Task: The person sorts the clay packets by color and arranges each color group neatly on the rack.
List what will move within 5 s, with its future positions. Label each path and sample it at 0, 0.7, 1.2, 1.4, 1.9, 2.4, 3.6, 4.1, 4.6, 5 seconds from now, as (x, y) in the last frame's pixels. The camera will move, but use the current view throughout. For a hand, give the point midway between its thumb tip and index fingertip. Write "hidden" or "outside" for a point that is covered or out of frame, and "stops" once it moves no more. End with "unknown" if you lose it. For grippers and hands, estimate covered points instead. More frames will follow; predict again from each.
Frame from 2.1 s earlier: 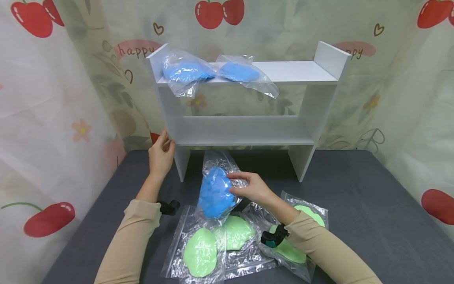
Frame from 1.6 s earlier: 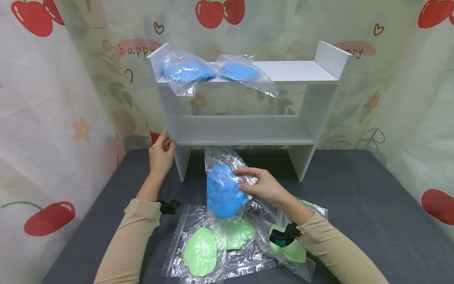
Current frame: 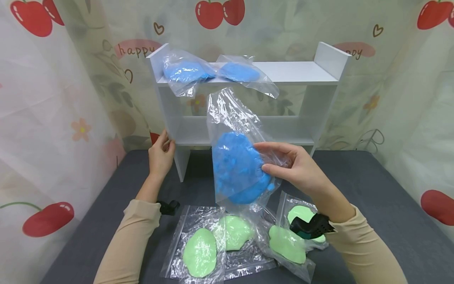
blue clay packet: (240, 164) (252, 124) (270, 92) (278, 76) (300, 49) (300, 48) (288, 69) stops
right hand: (257, 158) (275, 117) (294, 88) (302, 74) (322, 50) (317, 48) (301, 70) (302, 70) (309, 72) (311, 83)

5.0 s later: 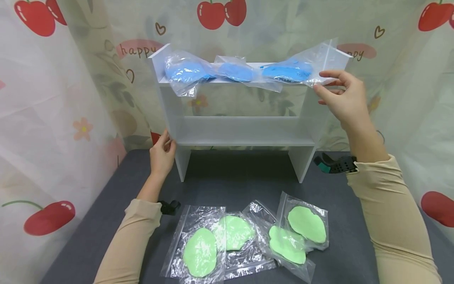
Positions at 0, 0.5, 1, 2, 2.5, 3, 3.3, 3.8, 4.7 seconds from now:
right hand: (312, 84) (302, 110) (292, 143) (293, 184) (297, 191) (299, 195) (300, 198) (298, 207) (297, 207)

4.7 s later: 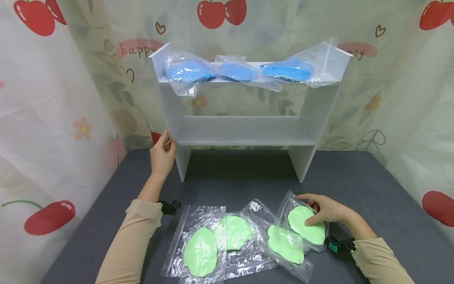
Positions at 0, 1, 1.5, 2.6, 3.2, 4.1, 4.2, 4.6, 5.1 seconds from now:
green clay packet: (306, 224) (307, 219) (306, 210) (291, 194) (282, 184) (267, 168) (265, 166) (257, 155) (246, 146)
right hand: (297, 207) (300, 200) (302, 190) (293, 176) (286, 166) (275, 151) (273, 149) (268, 140) (258, 134)

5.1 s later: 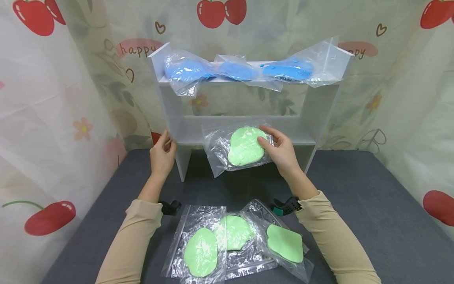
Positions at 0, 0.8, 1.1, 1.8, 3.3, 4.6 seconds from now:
green clay packet: (246, 146) (234, 132) (230, 129) (218, 130) (196, 134) (199, 134)
right hand: (258, 133) (249, 122) (246, 120) (235, 124) (210, 136) (211, 137)

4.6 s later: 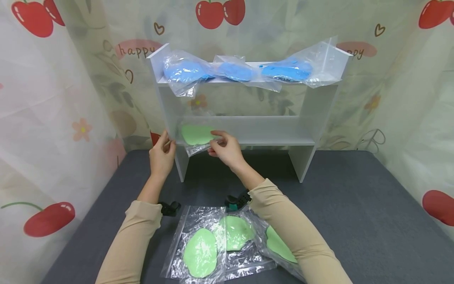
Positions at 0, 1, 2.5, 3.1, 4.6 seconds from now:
green clay packet: (279, 245) (279, 245) (279, 245) (283, 243) (278, 231)
right hand: (211, 137) (225, 156) (270, 213) (273, 220) (269, 213)

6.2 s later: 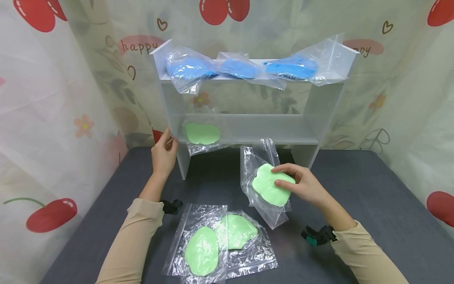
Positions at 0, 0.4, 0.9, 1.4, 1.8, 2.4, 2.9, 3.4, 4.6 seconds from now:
green clay packet: (272, 185) (270, 170) (265, 149) (258, 137) (254, 133) (244, 133) (239, 131) stops
right hand: (272, 176) (271, 163) (266, 142) (260, 129) (256, 124) (249, 128) (245, 128) (243, 129) (249, 142)

